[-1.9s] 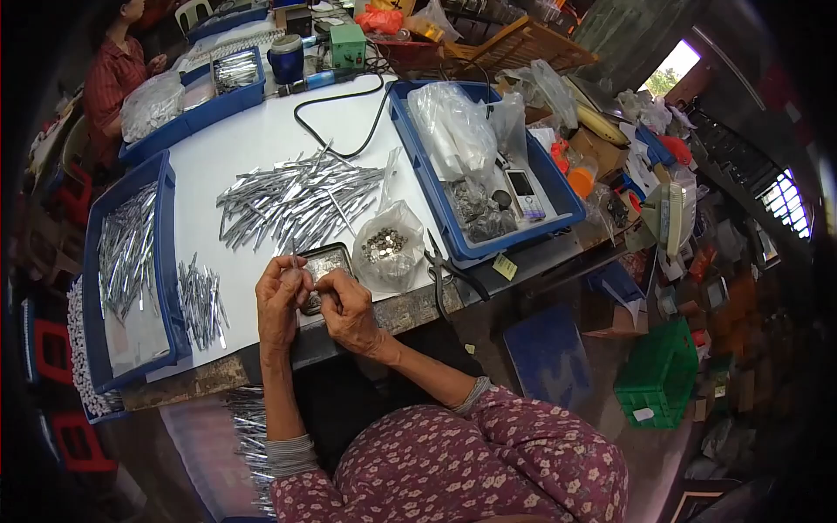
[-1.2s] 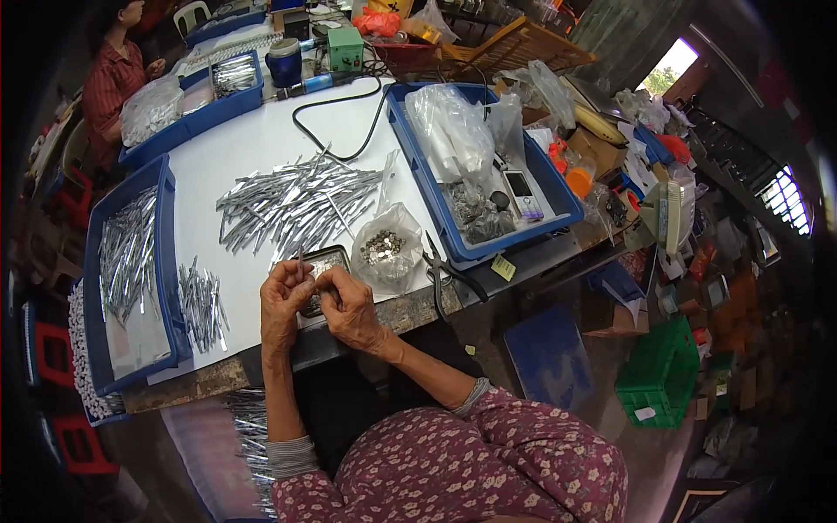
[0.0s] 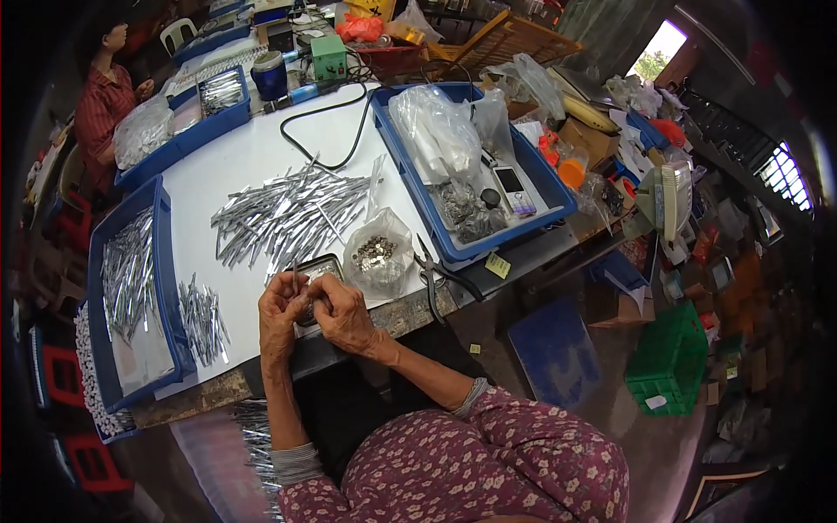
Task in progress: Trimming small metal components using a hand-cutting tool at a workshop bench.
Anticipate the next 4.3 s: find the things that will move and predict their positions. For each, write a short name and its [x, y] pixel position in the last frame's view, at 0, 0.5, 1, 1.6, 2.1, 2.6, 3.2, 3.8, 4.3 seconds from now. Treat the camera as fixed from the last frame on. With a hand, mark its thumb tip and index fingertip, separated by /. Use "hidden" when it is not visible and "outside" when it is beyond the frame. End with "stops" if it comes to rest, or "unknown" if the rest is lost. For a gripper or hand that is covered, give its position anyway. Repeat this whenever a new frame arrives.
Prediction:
left hand: [307, 294]/[303, 282] [306, 294]/[301, 281] [301, 290]/[296, 280] [294, 292]/[296, 280] [296, 279]/[304, 269] [302, 283]/[303, 273] stops
right hand: [321, 302]/[318, 294] [319, 302]/[316, 293] [317, 298]/[317, 291] [316, 300]/[316, 296] [317, 274]/[319, 277] [312, 273]/[314, 273] [315, 274]/[318, 276] [312, 272]/[312, 275] [310, 270]/[311, 274]

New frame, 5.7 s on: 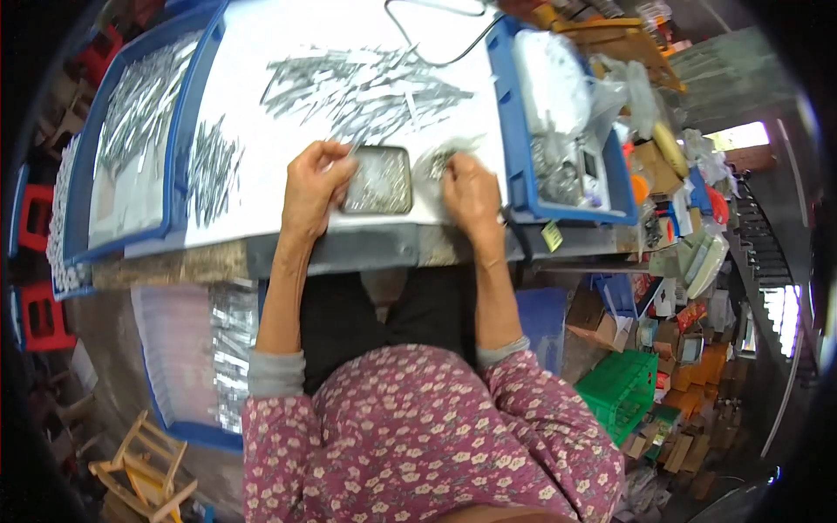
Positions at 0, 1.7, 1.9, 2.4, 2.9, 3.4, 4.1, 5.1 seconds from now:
left hand: [353, 161]/[349, 154] [349, 157]/[348, 156] [348, 158]/[348, 155] [345, 152]/[348, 146] [348, 156]/[351, 150] [350, 155]/[354, 149] [343, 149]/[346, 144] [333, 149]/[339, 144]
right hand: [448, 170]/[452, 170] [443, 166]/[450, 165] [453, 164]/[457, 163] [399, 161]/[400, 153] [362, 157]/[368, 144] [364, 152]/[373, 137] [355, 145]/[372, 114] [344, 142]/[360, 119]

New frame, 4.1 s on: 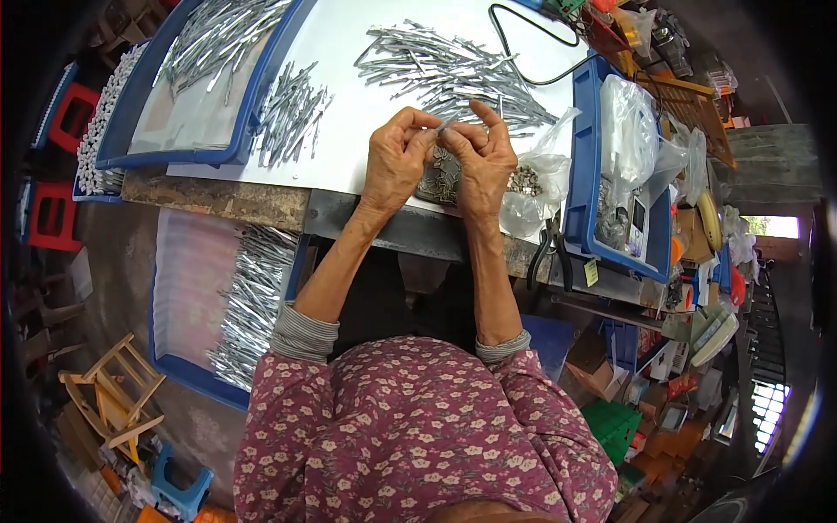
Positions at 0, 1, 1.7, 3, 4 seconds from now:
left hand: [435, 133]/[439, 129] [427, 129]/[433, 126] [434, 126]/[436, 129] [367, 50]/[360, 47] [365, 81]/[355, 76]
right hand: [448, 132]/[469, 108] [439, 126]/[456, 109] [455, 107]/[454, 98] [436, 214]/[441, 195] [434, 211]/[438, 194]

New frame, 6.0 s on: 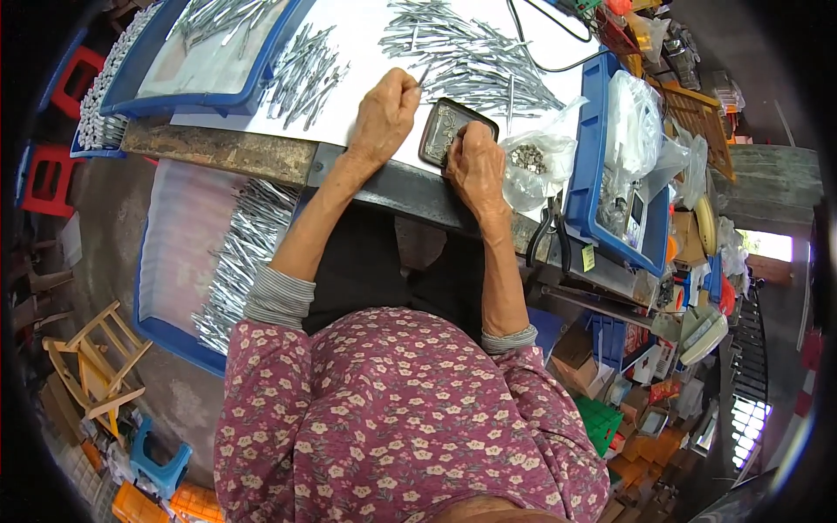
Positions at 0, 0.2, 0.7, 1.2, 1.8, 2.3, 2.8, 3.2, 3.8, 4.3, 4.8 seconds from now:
thin silver metal strip: [422, 77] [447, 90] [467, 110] [463, 108] [471, 110] [475, 110] [476, 116] [478, 115] [477, 115] [480, 118] [464, 109]
left hand: [416, 90]/[410, 92] [439, 103]/[440, 101] [463, 117]/[465, 109] [458, 116]/[462, 105] [463, 111]/[468, 108] [465, 114]/[468, 110] [466, 122]/[468, 117] [467, 126]/[468, 124] [465, 126]/[466, 124] [463, 122]/[468, 121] [456, 113]/[460, 114]
right hand: [458, 142]/[467, 136] [458, 137]/[466, 135] [469, 130]/[473, 132] [464, 131]/[468, 131] [482, 120]/[481, 121] [482, 120]/[481, 122] [482, 124]/[481, 126] [483, 123]/[479, 129] [480, 122]/[475, 126] [491, 123]/[482, 123] [536, 164]/[534, 159]

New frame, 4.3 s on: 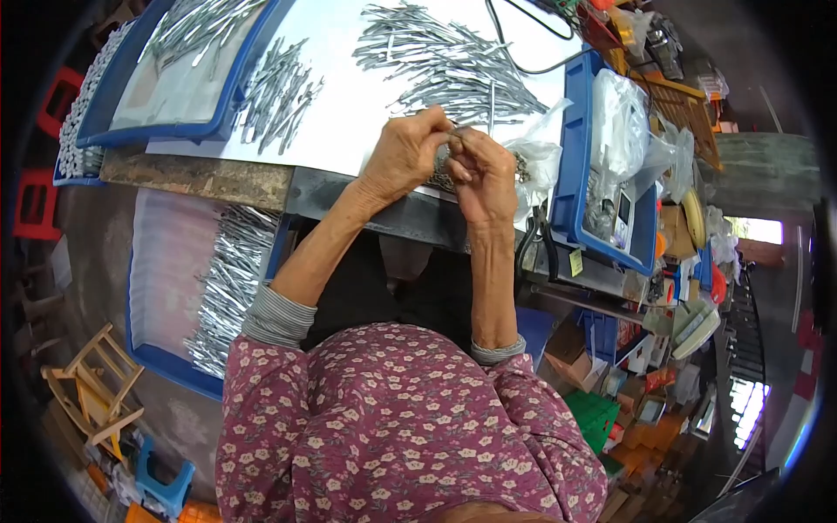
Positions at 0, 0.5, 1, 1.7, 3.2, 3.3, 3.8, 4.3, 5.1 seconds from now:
thin silver metal strip: [458, 129] [440, 121] [439, 121] [433, 120] [437, 118] [443, 116] [446, 115] [435, 119] [419, 112]
left hand: [441, 134]/[445, 133] [432, 126]/[437, 126] [436, 131]/[437, 126] [430, 128]/[433, 120] [424, 126]/[431, 119] [424, 126]/[431, 118] [424, 126]/[431, 120] [421, 127]/[426, 122] [405, 121]/[411, 115]
right hand: [470, 135]/[460, 135] [518, 171]/[516, 166] [500, 163]/[504, 161] [511, 158]/[513, 158] [443, 123]/[463, 108] [445, 123]/[464, 106] [444, 124]/[459, 101] [437, 128]/[463, 103] [424, 118]/[441, 104]

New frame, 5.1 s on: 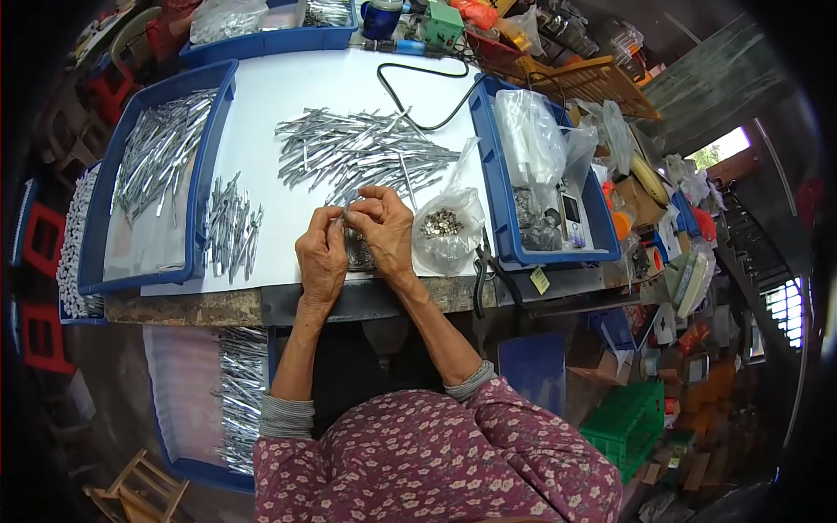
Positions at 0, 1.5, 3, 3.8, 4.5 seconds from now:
thin silver metal strip: [345, 209] [342, 213] [351, 203] [349, 202] [250, 202]
left hand: [336, 221]/[340, 214] [336, 217]/[338, 211] [337, 216]/[340, 209] [346, 211]/[349, 207] [244, 223]/[249, 213]
right hand: [351, 213]/[361, 194] [348, 210]/[348, 202] [349, 201]/[351, 190] [355, 198]/[361, 179] [386, 227]/[387, 209]

